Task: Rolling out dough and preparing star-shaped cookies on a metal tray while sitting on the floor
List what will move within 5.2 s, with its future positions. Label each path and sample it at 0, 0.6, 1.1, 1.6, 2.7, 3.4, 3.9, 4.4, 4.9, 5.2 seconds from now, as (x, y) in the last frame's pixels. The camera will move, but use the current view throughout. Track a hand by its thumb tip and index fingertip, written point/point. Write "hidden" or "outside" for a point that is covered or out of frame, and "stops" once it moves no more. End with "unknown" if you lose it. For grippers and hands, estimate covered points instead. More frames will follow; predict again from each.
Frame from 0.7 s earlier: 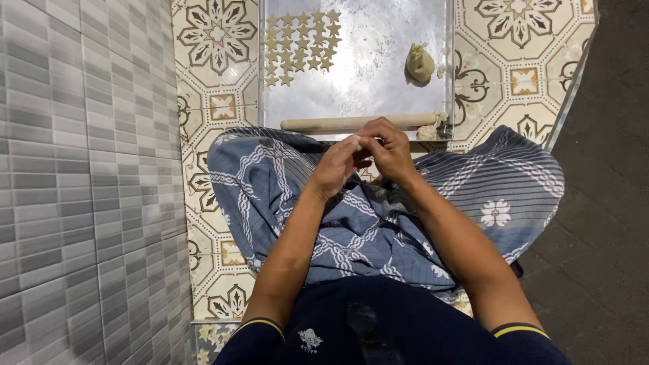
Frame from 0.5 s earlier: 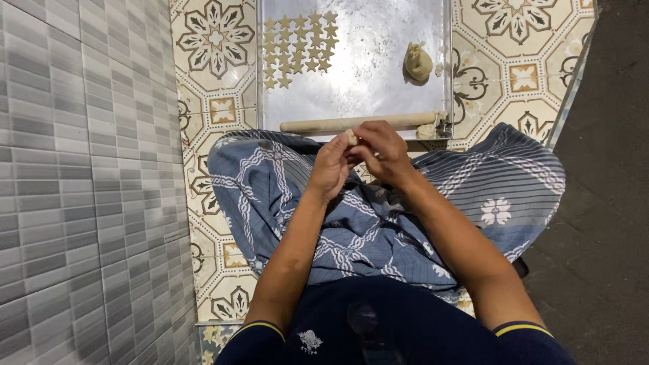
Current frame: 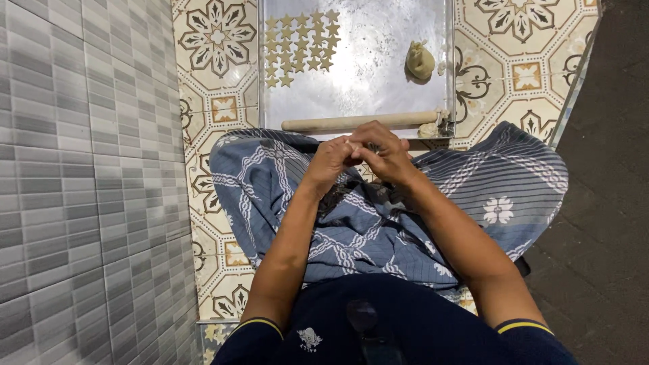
left hand: (354, 148)/(362, 144) (351, 141)/(362, 146) (353, 143)/(366, 135) (356, 145)/(361, 156) (355, 143)/(368, 161) (358, 146)/(361, 166) (352, 137)/(357, 152) (357, 140)/(368, 148) (358, 145)/(369, 147) (349, 142)/(354, 133)

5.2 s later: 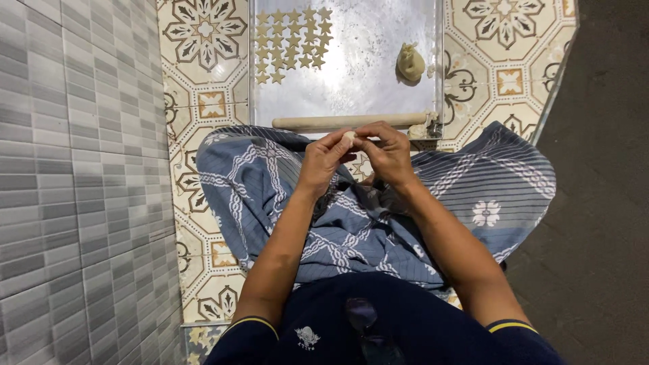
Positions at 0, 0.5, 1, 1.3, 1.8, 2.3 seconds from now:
small piece of pale dough: (349, 138) (340, 177) (354, 200) (366, 185) (366, 160) (355, 155)
left hand: (346, 139)/(351, 129) (349, 185)/(344, 168) (362, 209)/(357, 194) (376, 196)/(369, 181) (373, 171)/(368, 155) (362, 163)/(352, 150)
right hand: (353, 141)/(355, 133) (343, 180)/(343, 174) (361, 205)/(360, 197) (372, 188)/(371, 182) (371, 161)/(374, 154) (338, 123)/(332, 119)

